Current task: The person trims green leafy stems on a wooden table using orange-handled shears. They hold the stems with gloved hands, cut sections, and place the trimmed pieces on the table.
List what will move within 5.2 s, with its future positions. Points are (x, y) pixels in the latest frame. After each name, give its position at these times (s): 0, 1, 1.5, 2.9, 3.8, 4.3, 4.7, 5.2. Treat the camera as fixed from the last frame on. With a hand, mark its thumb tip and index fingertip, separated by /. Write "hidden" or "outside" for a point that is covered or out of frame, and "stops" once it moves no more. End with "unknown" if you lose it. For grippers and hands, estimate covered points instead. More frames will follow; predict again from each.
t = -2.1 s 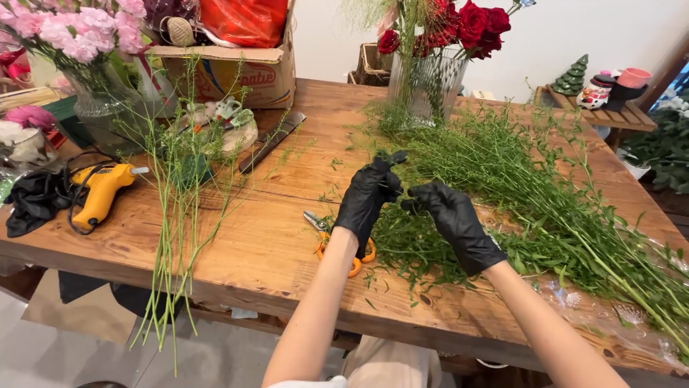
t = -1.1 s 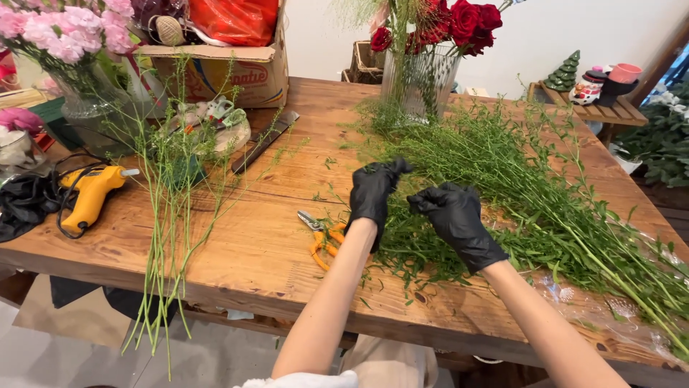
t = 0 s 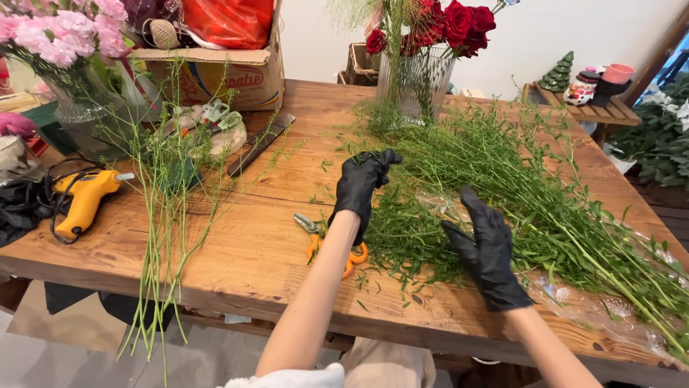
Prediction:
branching green leafy stem: (415, 192) (434, 195) (431, 193) (444, 199) (440, 197) (433, 211) (433, 217) (469, 205)
left hand: (390, 152)/(380, 161) (419, 191)/(414, 159) (395, 174)/(400, 169) (462, 222)/(452, 204) (449, 190)/(431, 190) (410, 188)/(396, 188) (385, 172)/(391, 176) (358, 168)/(365, 173)
right hand: (442, 228)/(460, 191) (475, 234)/(476, 219) (469, 232)/(467, 219) (462, 221)/(447, 227) (450, 219)/(439, 226) (455, 239)/(444, 246) (457, 250)/(445, 255) (472, 222)/(444, 228)

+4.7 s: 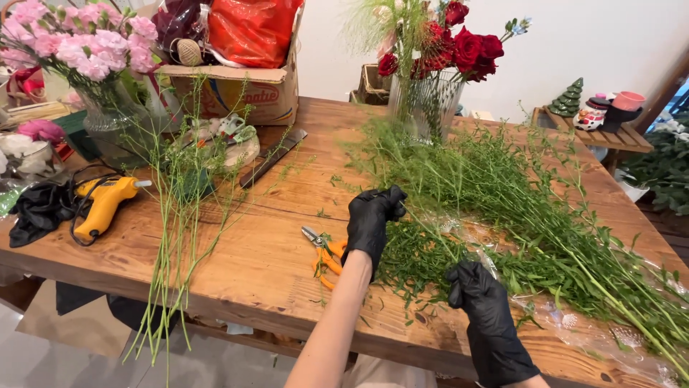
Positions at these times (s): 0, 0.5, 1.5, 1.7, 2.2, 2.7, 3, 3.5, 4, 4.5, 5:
branching green leafy stem: (441, 235) (477, 224) (475, 225) (470, 221) (471, 232) (447, 240) (432, 241) (415, 221) (395, 213) (392, 204) (387, 205)
left hand: (396, 189)/(401, 193) (369, 183)/(376, 188) (438, 225)/(442, 211) (458, 222)/(461, 205) (415, 202)/(410, 190) (393, 180)/(400, 191) (418, 191)/(393, 165) (405, 188)/(382, 179) (391, 179)/(385, 158) (382, 156)/(374, 161) (381, 167)/(368, 175)
right hand: (464, 269)/(452, 273) (480, 241)/(452, 246) (486, 271)/(474, 253) (477, 270)/(471, 256) (469, 290)/(473, 257) (464, 287)/(453, 267) (445, 288)/(442, 272) (421, 233)/(418, 204) (409, 212)/(399, 196) (384, 183)/(379, 179) (397, 193)/(379, 189)

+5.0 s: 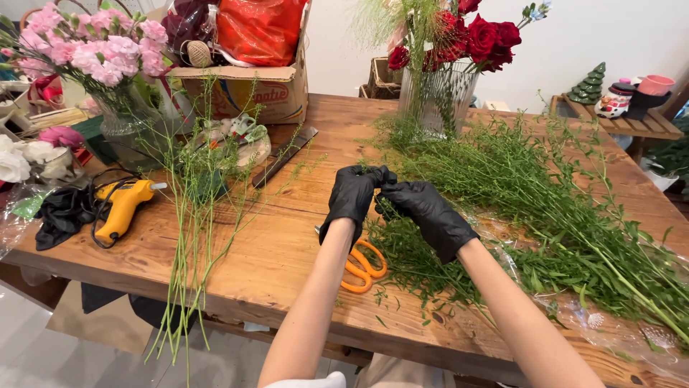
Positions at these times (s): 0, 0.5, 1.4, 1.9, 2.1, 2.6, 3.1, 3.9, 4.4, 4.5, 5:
branching green leafy stem: (398, 205) (401, 209) (425, 218) (426, 218) (427, 221) (424, 222) (424, 219) (426, 205) (432, 225) (435, 223) (443, 227)
left hand: (391, 166)/(379, 175) (375, 168)/(369, 181) (423, 193)/(408, 164) (431, 195)/(414, 164) (423, 190)/(415, 176) (417, 184)/(398, 179) (405, 171)/(392, 164) (408, 171)/(409, 169) (436, 163)/(415, 150) (420, 176)/(379, 155) (392, 178)/(396, 178)
right hand: (409, 193)/(390, 189) (393, 218)/(398, 216) (416, 206)/(420, 191) (424, 200)/(418, 205) (424, 203)/(421, 208) (417, 228)/(417, 226) (421, 226)/(425, 218) (429, 210)/(432, 209) (427, 239)/(434, 232) (435, 232)/(445, 229) (446, 240)/(452, 237)

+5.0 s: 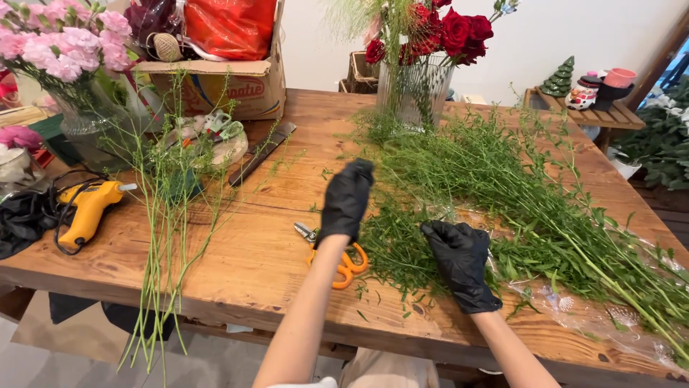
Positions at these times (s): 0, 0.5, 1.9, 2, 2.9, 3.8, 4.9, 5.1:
branching green leafy stem: (420, 218) (415, 216) (418, 207) (416, 207) (396, 221) (410, 212) (401, 219) (401, 222)
left hand: (369, 171)/(373, 171) (386, 167)/(391, 172) (411, 196)/(407, 203) (413, 197)/(405, 206) (379, 192)/(380, 198) (403, 175)/(384, 167) (404, 155)/(404, 160) (431, 163)/(430, 169)
right hand: (423, 230)/(428, 227) (424, 234)/(433, 236) (415, 228)/(415, 213) (414, 226)/(415, 208) (454, 194)/(424, 199) (424, 201)/(412, 182) (412, 205)/(398, 209) (400, 215)/(393, 231)

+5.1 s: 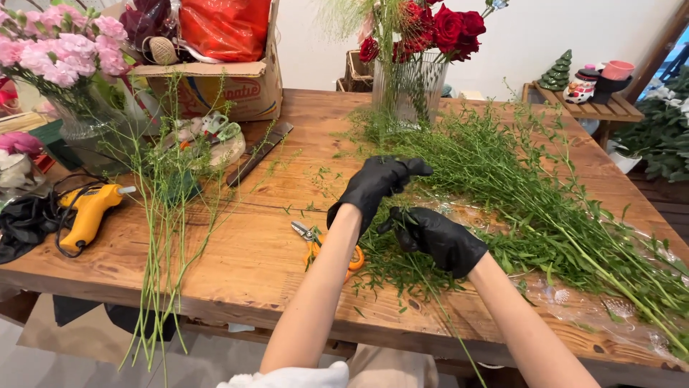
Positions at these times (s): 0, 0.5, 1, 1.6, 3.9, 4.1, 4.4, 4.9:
branching green leafy stem: (398, 221) (397, 212) (405, 225) (422, 229) (432, 225) (459, 226) (472, 220) (470, 230)
left hand: (426, 163)/(425, 169) (417, 161)/(404, 164) (411, 148)/(397, 159) (426, 205)/(406, 180) (390, 190)/(390, 191) (351, 162)/(356, 160) (381, 219)/(394, 200) (407, 223)/(392, 212)
right hand: (397, 214)/(390, 230) (401, 190)/(399, 185) (414, 245)/(415, 237) (431, 244)/(430, 236) (449, 253)/(440, 251) (468, 260)/(460, 255) (476, 255)/(469, 247) (473, 260)/(463, 252)

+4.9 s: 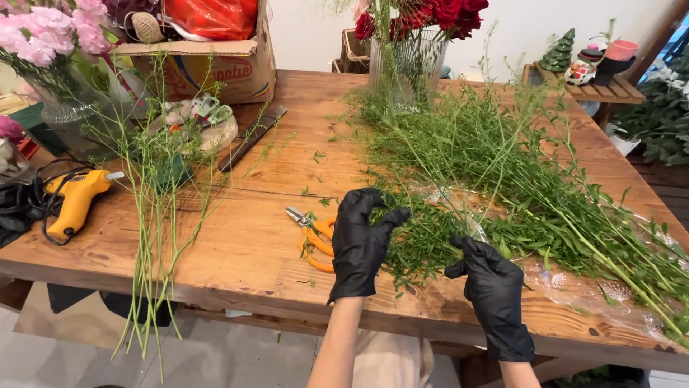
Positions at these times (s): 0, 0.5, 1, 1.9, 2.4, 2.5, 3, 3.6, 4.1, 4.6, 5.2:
branching green leafy stem: (465, 216) (463, 217) (469, 221) (472, 218) (467, 218) (467, 217) (461, 220) (458, 219) (440, 212) (414, 210) (439, 218)
left hand: (401, 209)/(385, 197) (378, 197)/(389, 199) (386, 213)/(388, 200) (370, 202)/(371, 193) (376, 203)/(390, 215) (381, 211)/(389, 209) (387, 213)/(405, 190) (379, 209)/(383, 203) (426, 227)/(433, 227) (407, 225)/(422, 219) (385, 202)/(388, 180)
right hand: (468, 246)/(457, 238) (466, 250)/(454, 244) (474, 251)/(462, 246) (475, 251)/(465, 249) (471, 254)/(462, 244) (471, 253)/(461, 244) (467, 251)/(454, 274) (467, 253)/(451, 286) (447, 247)/(449, 215) (442, 264)/(429, 280) (465, 262)/(450, 266)

